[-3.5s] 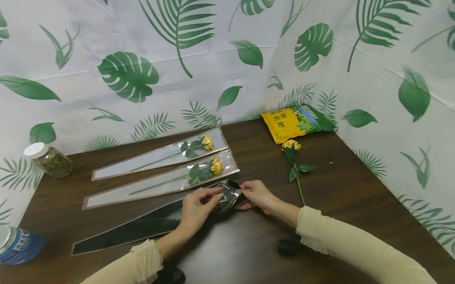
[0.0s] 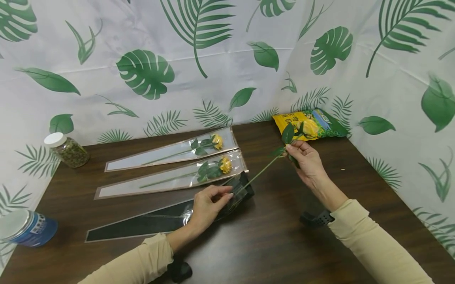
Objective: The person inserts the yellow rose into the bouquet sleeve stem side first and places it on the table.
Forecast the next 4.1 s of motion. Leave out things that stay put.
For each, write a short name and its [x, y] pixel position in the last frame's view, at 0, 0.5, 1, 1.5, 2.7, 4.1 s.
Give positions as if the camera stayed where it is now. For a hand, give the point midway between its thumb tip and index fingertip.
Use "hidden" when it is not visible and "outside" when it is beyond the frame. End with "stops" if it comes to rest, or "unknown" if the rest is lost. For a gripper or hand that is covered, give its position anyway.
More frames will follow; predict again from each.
yellow rose with green stem: [279, 156] [269, 163] [265, 165] [250, 183] [244, 185] [235, 192]
black bouquet sleeve: [172, 217] [177, 203] [175, 214] stops
left hand: [234, 192] [234, 191] [235, 186] [238, 181] stops
right hand: [292, 145] [280, 151] [276, 158] [257, 173] [261, 168] [261, 177]

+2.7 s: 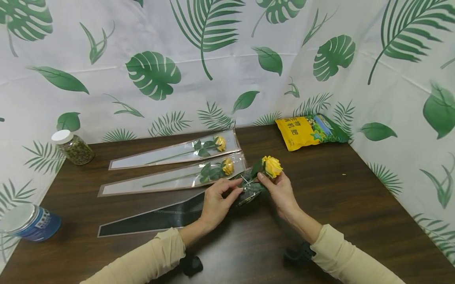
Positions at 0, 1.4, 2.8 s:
yellow rose with green stem: [246, 187] [237, 194] [227, 203]
right hand: [263, 170] [263, 179] [256, 194]

